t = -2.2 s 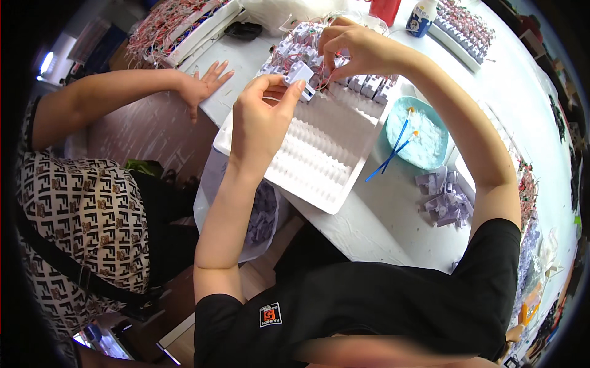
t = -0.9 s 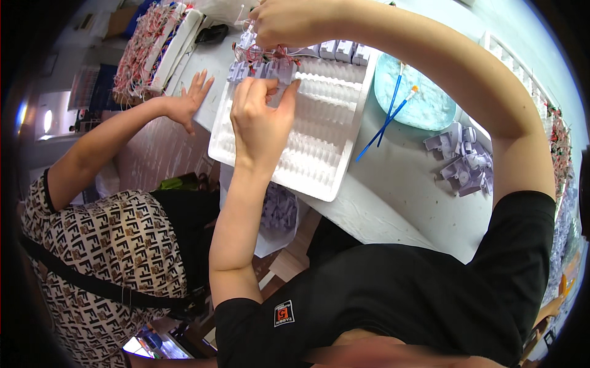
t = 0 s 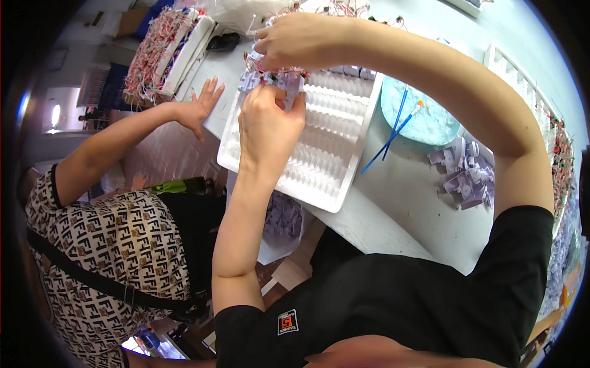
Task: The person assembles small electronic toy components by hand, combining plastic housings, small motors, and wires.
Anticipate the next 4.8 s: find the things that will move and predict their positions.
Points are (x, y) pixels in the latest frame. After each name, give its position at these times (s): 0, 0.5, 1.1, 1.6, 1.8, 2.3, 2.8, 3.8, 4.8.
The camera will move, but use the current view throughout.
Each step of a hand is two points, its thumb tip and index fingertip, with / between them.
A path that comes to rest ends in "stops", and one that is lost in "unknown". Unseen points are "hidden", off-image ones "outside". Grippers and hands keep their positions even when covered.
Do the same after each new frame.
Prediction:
assembled lavender motor housing with wires: hidden hidden hidden (492, 250) (492, 250) (492, 250) (492, 250) (492, 250) (501, 241)
left hand: (299, 98)/(282, 104) (296, 98)/(279, 105) (300, 98)/(284, 103) (302, 101)/(289, 101) (305, 99)/(292, 96) (258, 116)/(247, 110) (259, 138)/(252, 126) (486, 252)/(497, 251) (501, 241)/(504, 231)
right hand: (285, 64)/(284, 61) (298, 58)/(293, 57) (305, 79)/(294, 83) (302, 82)/(295, 81) (307, 78)/(303, 75) (310, 70)/(306, 66) (313, 18)/outside (494, 274)/(504, 262) (495, 241)/(506, 236)

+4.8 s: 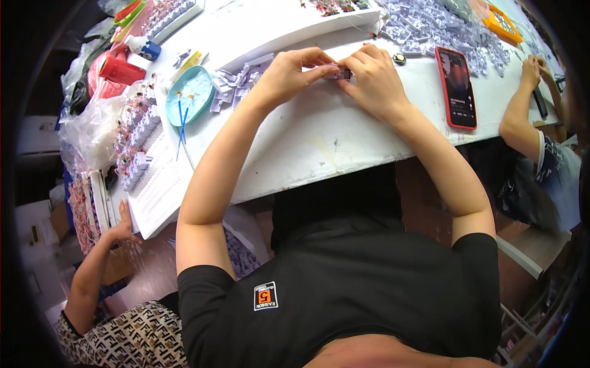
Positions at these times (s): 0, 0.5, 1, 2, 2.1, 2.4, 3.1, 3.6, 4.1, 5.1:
assembled lavender motor housing with wires: (339, 73) (289, 115) (258, 145) (240, 173) (239, 172) (228, 155) (202, 122) hidden hidden (156, 186)
left hand: (333, 73)/(332, 67) (282, 128)/(277, 108) (252, 163)/(239, 142) (227, 166)/(242, 167) (228, 166)/(241, 167) (225, 167)/(216, 154) (188, 111)/(201, 114) (99, 104)/(103, 99) (51, 120)/(57, 100) (147, 197)/(142, 190)
right hand: (340, 80)/(340, 66) (302, 121)/(298, 106) (276, 150)/(270, 135) (264, 162)/(243, 156) (263, 163)/(242, 155) (244, 164)/(233, 137) (214, 127)/(203, 117) (205, 67)/(201, 60) (163, 125)/(159, 118) (145, 146)/(145, 145)

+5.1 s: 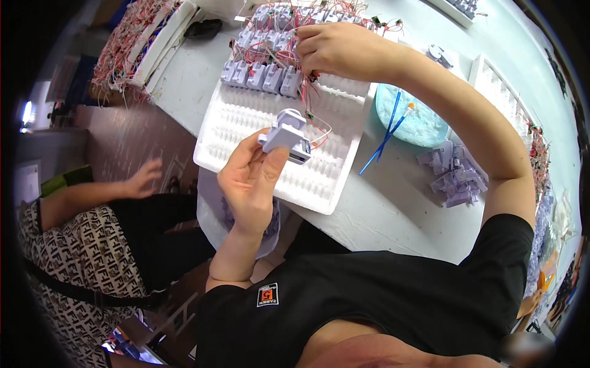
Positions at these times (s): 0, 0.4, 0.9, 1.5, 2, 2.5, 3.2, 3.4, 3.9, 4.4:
assembled lavender motor housing with wires: (289, 137) (292, 144) (274, 125) (297, 86) hidden hidden (309, 71) (288, 78) (300, 76) (312, 75)
left hand: (280, 154)/(271, 126) (287, 161)/(278, 134) (275, 143)/(269, 126) (287, 112)/(280, 98) (242, 39)/(253, 35) (286, 55)/(286, 54) (314, 82)/(294, 76) (295, 78)/(287, 82) (302, 85)/(290, 90) (308, 88)/(292, 91)
right hand: (313, 68)/(313, 66) (317, 75)/(311, 71) (310, 68)/(315, 66) (363, 67)/(342, 57) (305, 72)/(287, 52) (329, 42)/(326, 34) (321, 42)/(323, 40) (325, 65)/(321, 64) (322, 69)/(328, 58) (324, 67)/(333, 60)

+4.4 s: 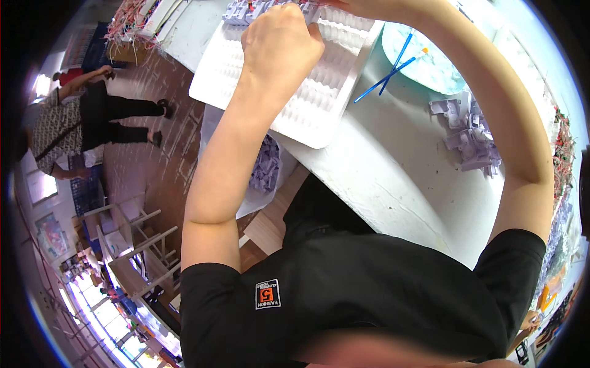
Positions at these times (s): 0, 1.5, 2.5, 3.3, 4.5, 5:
lavender plastic housing half: hidden hidden hidden hidden (472, 265) (475, 252)
lavender plastic housing half: hidden hidden hidden hidden (456, 259) (466, 238)
lavender plastic housing half: hidden hidden hidden hidden (455, 244) (454, 222)
left hand: (308, 26)/(291, 30) (351, 172)/(357, 155) (410, 210)/(426, 204) (452, 234)/(467, 237) (439, 241)/(471, 253) (450, 231)/(476, 235)
right hand: (323, 5)/(333, 0) (527, 134)/(517, 101) (438, 244)/(446, 232) (509, 213)/(529, 220) (436, 258)/(449, 258) (463, 240)/(474, 239)

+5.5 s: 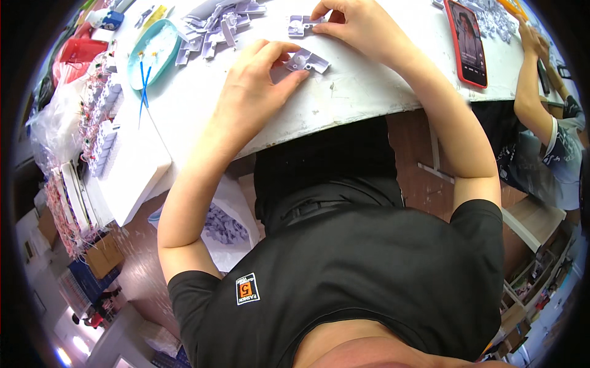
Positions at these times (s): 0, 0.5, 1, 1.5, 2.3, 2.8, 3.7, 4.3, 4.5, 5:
lavender plastic housing half: (296, 62) outside hidden hidden hidden hidden hidden hidden hidden hidden
left hand: (303, 73)/(295, 49) (252, 12)/(235, 7) outside outside outside outside outside outside outside outside
right hand: (318, 27)/(319, 19) (356, 30)/(352, 13) (391, 71)/(384, 48) outside outside outside outside outside outside outside

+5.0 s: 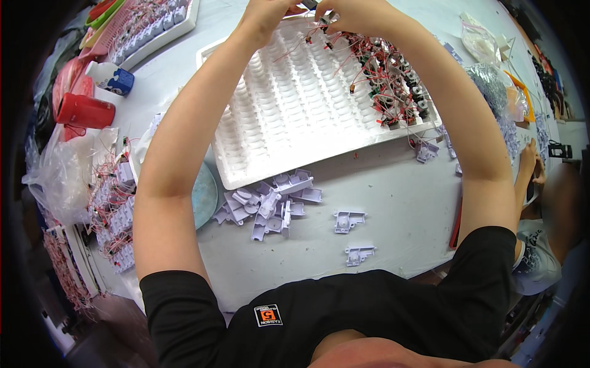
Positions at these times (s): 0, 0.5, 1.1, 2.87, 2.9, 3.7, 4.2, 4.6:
small motor with wires and speaker: (310, 5) (309, 4) (344, 94) (390, 220) (390, 218) (358, 192) (350, 199) (355, 203)
left hand: outside outside (364, 83)/(356, 77) (388, 241)/(396, 239) (386, 241)/(394, 237) (336, 226)/(349, 200) (339, 224)/(344, 189) (343, 218)/(353, 190)
right hand: (329, 31)/(324, 23) (328, 20)/(330, 14) (441, 138)/(440, 121) (402, 228)/(398, 212) (402, 227)/(396, 212) (372, 209)/(367, 195) (365, 214)/(362, 206) (368, 215)/(370, 209)

